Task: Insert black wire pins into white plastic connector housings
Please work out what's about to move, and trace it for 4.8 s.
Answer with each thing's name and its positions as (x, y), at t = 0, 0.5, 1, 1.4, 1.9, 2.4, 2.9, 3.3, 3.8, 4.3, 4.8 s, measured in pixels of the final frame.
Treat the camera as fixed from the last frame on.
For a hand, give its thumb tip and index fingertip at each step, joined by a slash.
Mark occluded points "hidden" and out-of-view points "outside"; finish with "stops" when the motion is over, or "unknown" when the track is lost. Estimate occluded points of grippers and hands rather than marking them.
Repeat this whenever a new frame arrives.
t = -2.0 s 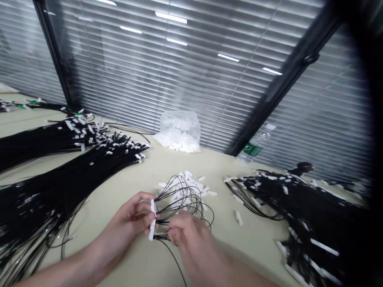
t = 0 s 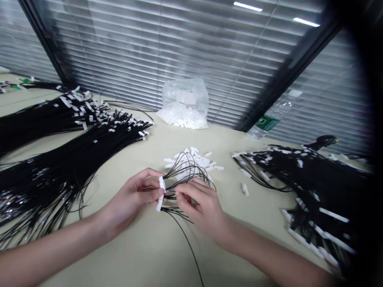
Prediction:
looped black wire harness with white connectors: (181, 178) (182, 179) (182, 180) (183, 179) (183, 181) (181, 170) (169, 164) (168, 166) (168, 172) (169, 167) (168, 168)
left hand: (165, 191)/(164, 182) (167, 193)/(165, 182) (169, 193)/(166, 183) (168, 192)/(166, 183) (168, 195)/(165, 185) (162, 182)/(160, 175) (149, 171)/(145, 162) (149, 171)/(144, 163) (150, 174)/(147, 168) (154, 181)/(151, 172) (156, 182)/(153, 173)
right hand: (182, 195)/(175, 199) (184, 196)/(181, 204) (184, 196)/(183, 206) (183, 195)/(182, 203) (180, 197)/(180, 204) (182, 201)/(167, 193) (221, 248)/(213, 250) (325, 183)/(305, 175) (244, 127)/(228, 124) (165, 185)/(161, 187) (170, 185)/(166, 185)

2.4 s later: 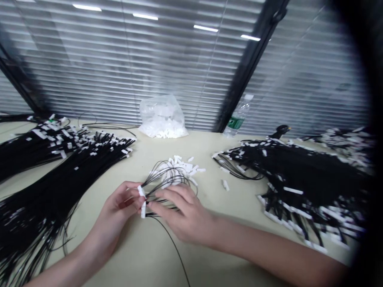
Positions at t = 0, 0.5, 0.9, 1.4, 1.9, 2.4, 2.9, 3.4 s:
looped black wire harness with white connectors: (163, 181) (151, 178) (151, 179) (149, 186) (151, 180) (151, 182) (152, 183) (152, 186)
left hand: (147, 196)/(145, 189) (134, 188)/(130, 180) (133, 188)/(128, 181) (134, 191)/(131, 186) (139, 197)/(135, 188) (140, 197)/(138, 189) stops
right hand: (167, 210)/(152, 205) (206, 244)/(200, 248) (271, 168)/(259, 165) (200, 138)/(190, 137) (149, 198)/(147, 201) (154, 197)/(151, 197) (156, 198)/(153, 199) (153, 197)/(156, 203)

